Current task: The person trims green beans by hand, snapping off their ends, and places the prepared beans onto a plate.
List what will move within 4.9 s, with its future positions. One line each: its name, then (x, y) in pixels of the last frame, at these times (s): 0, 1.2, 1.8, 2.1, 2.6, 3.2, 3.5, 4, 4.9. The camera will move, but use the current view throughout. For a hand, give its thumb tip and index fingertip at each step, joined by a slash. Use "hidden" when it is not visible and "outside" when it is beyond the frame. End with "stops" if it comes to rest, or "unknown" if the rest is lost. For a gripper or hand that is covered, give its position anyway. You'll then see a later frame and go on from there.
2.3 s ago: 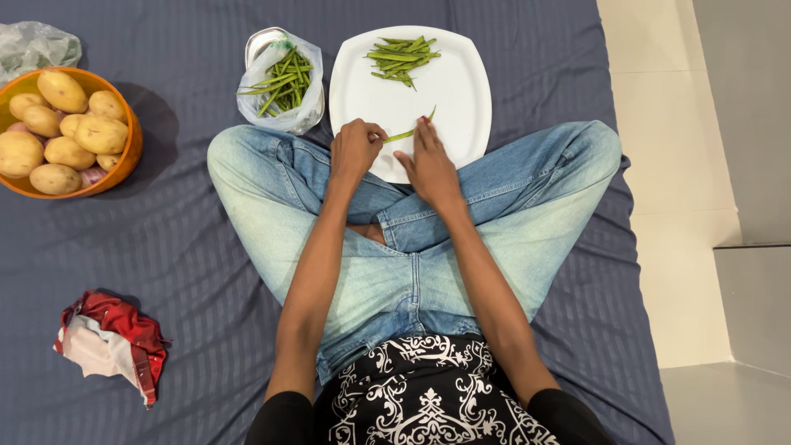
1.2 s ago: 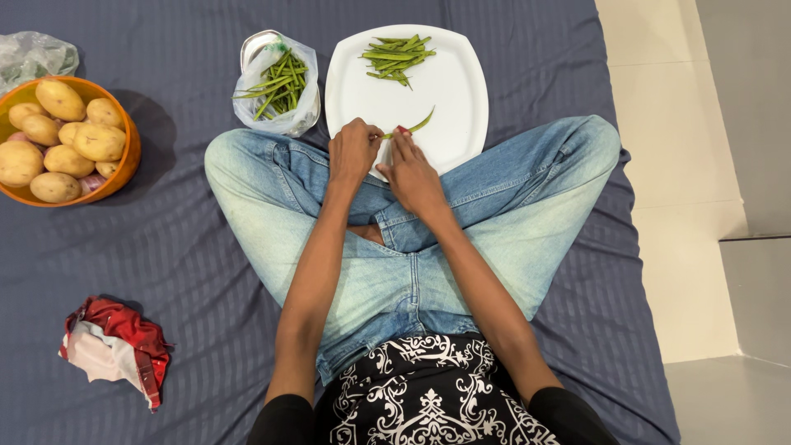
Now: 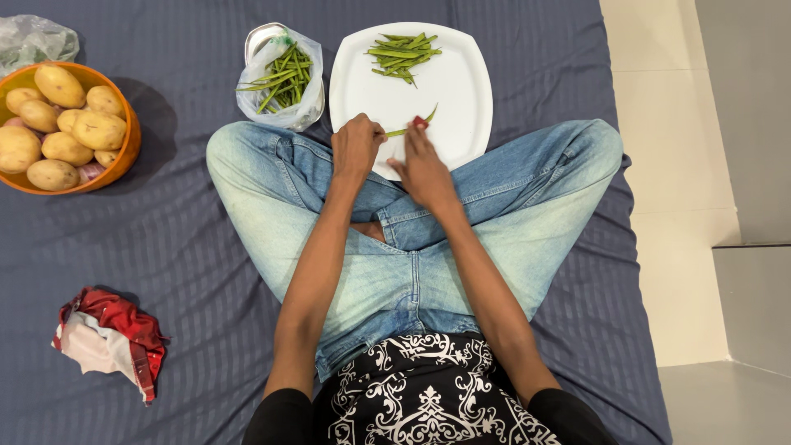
small red cloth scrap: (420, 122) (426, 121) (419, 117) (416, 115) (407, 120) (396, 122) (408, 120) (396, 124) (437, 117)
right hand: (389, 161)/(411, 130) (419, 154)/(423, 127) (432, 131)/(434, 123) (418, 130)/(417, 117) (410, 136)/(407, 122) (385, 163)/(389, 133) (400, 146)/(403, 126) (394, 160)/(390, 135) (432, 149)/(431, 119)

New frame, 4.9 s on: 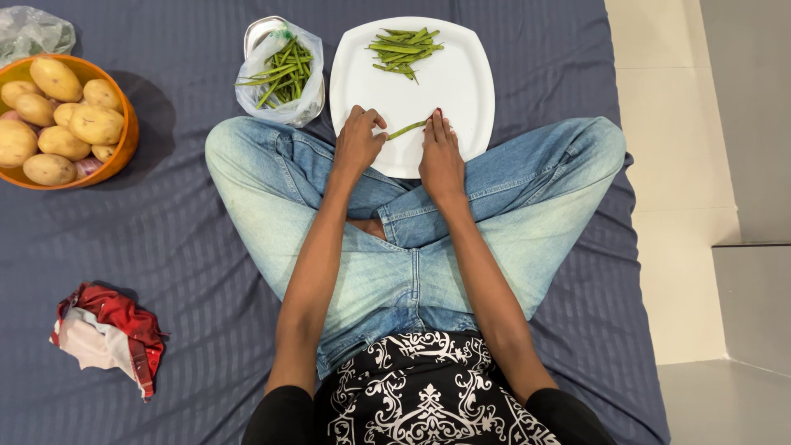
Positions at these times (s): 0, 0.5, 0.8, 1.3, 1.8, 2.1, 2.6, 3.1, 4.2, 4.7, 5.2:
small red cloth scrap: (439, 112) (423, 115) (423, 115) (445, 114) (397, 124) (437, 116) (427, 117) (404, 123) (425, 114) (426, 119) (402, 115)
right hand: (434, 145)/(433, 114) (413, 149)/(419, 121) (415, 151)/(418, 122) (422, 143)/(440, 118) (378, 167)/(393, 133) (402, 153)/(431, 124) (397, 155)/(424, 123) (383, 165)/(401, 131) (395, 158)/(422, 121) (395, 153)/(427, 121) (379, 163)/(402, 123)

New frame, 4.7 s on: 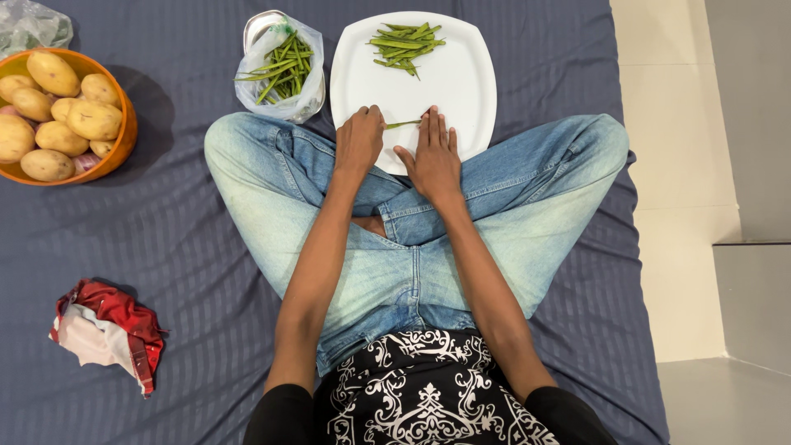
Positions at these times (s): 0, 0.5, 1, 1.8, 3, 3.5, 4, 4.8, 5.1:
small red cloth scrap: (428, 112) (404, 108) (393, 115) (411, 133) (386, 122) (415, 116) (425, 109) (445, 106) (419, 116)
right hand: (396, 146)/(429, 114) (380, 156)/(403, 115) (376, 161)/(390, 122) (415, 142)/(410, 128) (399, 138)/(390, 123) (419, 130)/(416, 116) (429, 119)/(423, 104) (447, 114)/(443, 102) (426, 126)/(419, 116)

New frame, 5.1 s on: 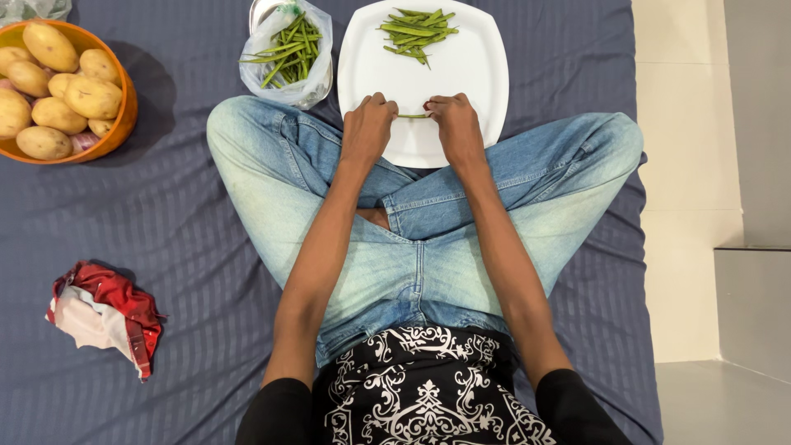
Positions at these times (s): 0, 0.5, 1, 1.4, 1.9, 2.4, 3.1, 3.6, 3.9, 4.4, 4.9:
long curved green bean: (421, 116) (415, 112) (420, 108) (416, 111) (421, 109) (420, 113) (418, 106) (417, 106) (406, 117) (405, 114) (412, 110)
small red cloth scrap: (428, 106) (419, 108) (451, 91) (424, 104) (433, 99) (459, 74) (438, 100) (433, 98) (431, 98) stops
right hand: (435, 117)/(428, 107) (425, 115)/(417, 107) (455, 102)/(452, 89) (428, 111)/(423, 101) (436, 106)/(431, 96) (459, 86)/(462, 70) (439, 107)/(437, 99) (438, 103)/(433, 94) (419, 116)/(409, 106) (414, 118)/(405, 108) (432, 106)/(428, 96)

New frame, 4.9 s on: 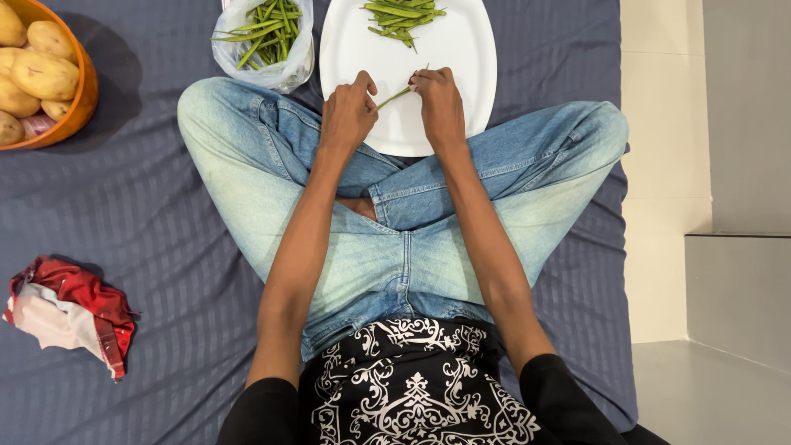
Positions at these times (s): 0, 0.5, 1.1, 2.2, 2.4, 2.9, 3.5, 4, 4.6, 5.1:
left hand: (368, 106)/(369, 90) (369, 107)/(370, 94) (373, 112)/(372, 98) (375, 111)/(380, 108) (373, 113)/(378, 106) (369, 100)/(374, 88) (372, 102)/(375, 88) (367, 97)/(374, 92) (371, 104)/(375, 101) (376, 102)/(380, 101)
right hand: (419, 90)/(414, 79) (412, 98)/(398, 87) (405, 104)/(391, 95) (403, 104)/(394, 96) (393, 114)/(385, 104) (399, 109)/(387, 98) (397, 112)/(387, 103) (417, 100)/(411, 92) (411, 95)/(401, 91) (411, 96)/(406, 88)

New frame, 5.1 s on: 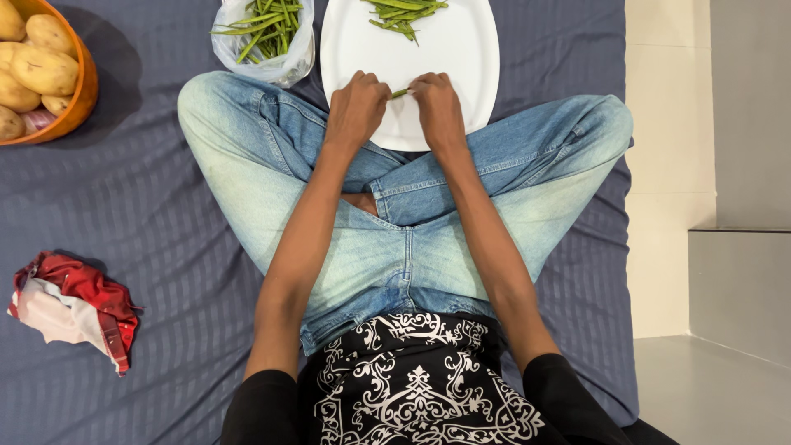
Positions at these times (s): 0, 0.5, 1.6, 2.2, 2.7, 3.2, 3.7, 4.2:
short green bean: hidden hidden hidden outside (411, 77) (408, 89) (398, 74) (420, 67)
small red cloth scrap: hidden hidden (433, 90) (432, 91) (440, 68) (416, 70) (412, 63) hidden
left hand: (382, 99)/(386, 98) (378, 92)/(377, 91) (246, 36)/(244, 40) (268, 14)/(263, 5) (397, 91)/(398, 85) (400, 94)/(405, 92) (380, 67)/(391, 62) (382, 65)/(405, 64)
right hand: (417, 93)/(413, 85) (440, 81)/(439, 71) (434, 91)/(434, 80) (430, 92)/(430, 82) (438, 75)/(441, 62) (419, 82)/(416, 67) (414, 81)/(411, 62) (417, 89)/(411, 67)

